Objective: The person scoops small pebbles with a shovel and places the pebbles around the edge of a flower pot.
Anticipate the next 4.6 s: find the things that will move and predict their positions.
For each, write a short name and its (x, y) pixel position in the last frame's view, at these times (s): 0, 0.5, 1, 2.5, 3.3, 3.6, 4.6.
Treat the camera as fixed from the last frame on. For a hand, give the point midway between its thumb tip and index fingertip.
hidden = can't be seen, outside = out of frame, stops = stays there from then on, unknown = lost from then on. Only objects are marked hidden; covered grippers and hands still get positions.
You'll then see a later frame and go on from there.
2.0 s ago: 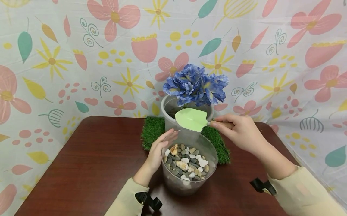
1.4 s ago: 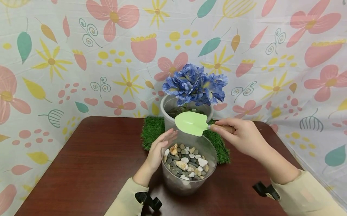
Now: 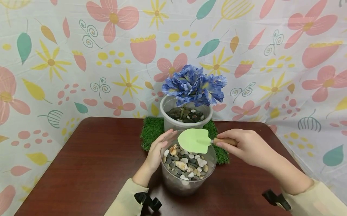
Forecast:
light green shovel with wooden handle: (201, 141) (200, 143) (196, 144) (192, 143) (190, 146) (187, 153) (184, 156)
scoop of pebbles with an orange seashell: (173, 150) (173, 150) (173, 150) (173, 150) (173, 150) (173, 150) (171, 159)
right hand: (223, 143) (221, 145) (214, 146) (210, 141) (207, 150) (203, 153) (199, 157)

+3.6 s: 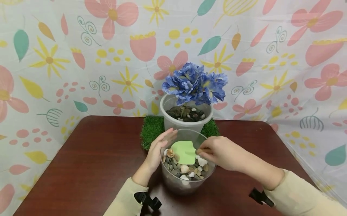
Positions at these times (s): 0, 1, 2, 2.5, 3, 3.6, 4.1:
light green shovel with wooden handle: (188, 152) (184, 156) (186, 158) (185, 156) (185, 158) (188, 164) (192, 163)
scoop of pebbles with an orange seashell: (171, 154) (171, 160) (173, 163) (169, 162) (170, 164) (173, 166) (174, 164)
right hand: (204, 153) (200, 157) (204, 158) (202, 157) (202, 161) (205, 166) (213, 162)

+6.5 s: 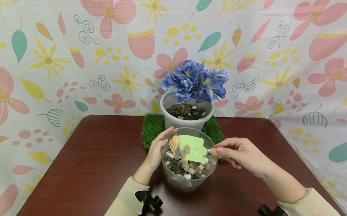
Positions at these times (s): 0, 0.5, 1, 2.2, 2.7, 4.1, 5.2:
light green shovel with wooden handle: (198, 150) (200, 146) (202, 143) (208, 135) (211, 130) (217, 114) (215, 109)
scoop of pebbles with an orange seashell: (178, 148) (180, 143) (183, 139) (190, 130) (193, 125) (202, 109) (202, 104)
right hand: (222, 151) (223, 148) (225, 145) (232, 137) (233, 134) (238, 118) (234, 111)

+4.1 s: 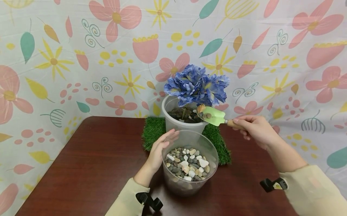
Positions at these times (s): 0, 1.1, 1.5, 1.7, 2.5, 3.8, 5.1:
light green shovel with wooden handle: (217, 118) (216, 112) (214, 110) (213, 109) (209, 107) (207, 105) (215, 105)
scoop of pebbles with an orange seashell: (203, 112) (203, 108) (203, 106) (203, 106) hidden (178, 112) (178, 112)
right hand: (238, 121) (235, 115) (233, 110) (232, 109) (226, 107) stops

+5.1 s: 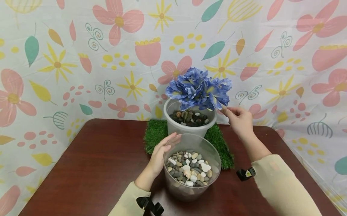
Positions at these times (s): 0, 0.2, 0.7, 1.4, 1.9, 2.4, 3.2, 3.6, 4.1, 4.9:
light green shovel with wooden handle: (217, 108) (216, 109) (218, 111) (220, 115) (220, 119) (223, 121) (217, 139) (215, 146) (210, 151) (205, 156)
right hand: (229, 108) (231, 111) (233, 115) (233, 122) (237, 126) (246, 127) (250, 126) (247, 127) (238, 130) (225, 136)

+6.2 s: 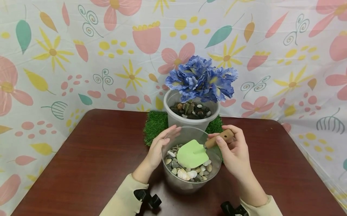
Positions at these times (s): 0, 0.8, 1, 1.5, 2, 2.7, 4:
light green shovel with wooden handle: (199, 151) (195, 155) (194, 155) (195, 155) (193, 157) (191, 158) (195, 164)
right hand: (226, 132) (220, 147) (219, 145) (214, 154) (213, 156) (213, 159) (217, 161)

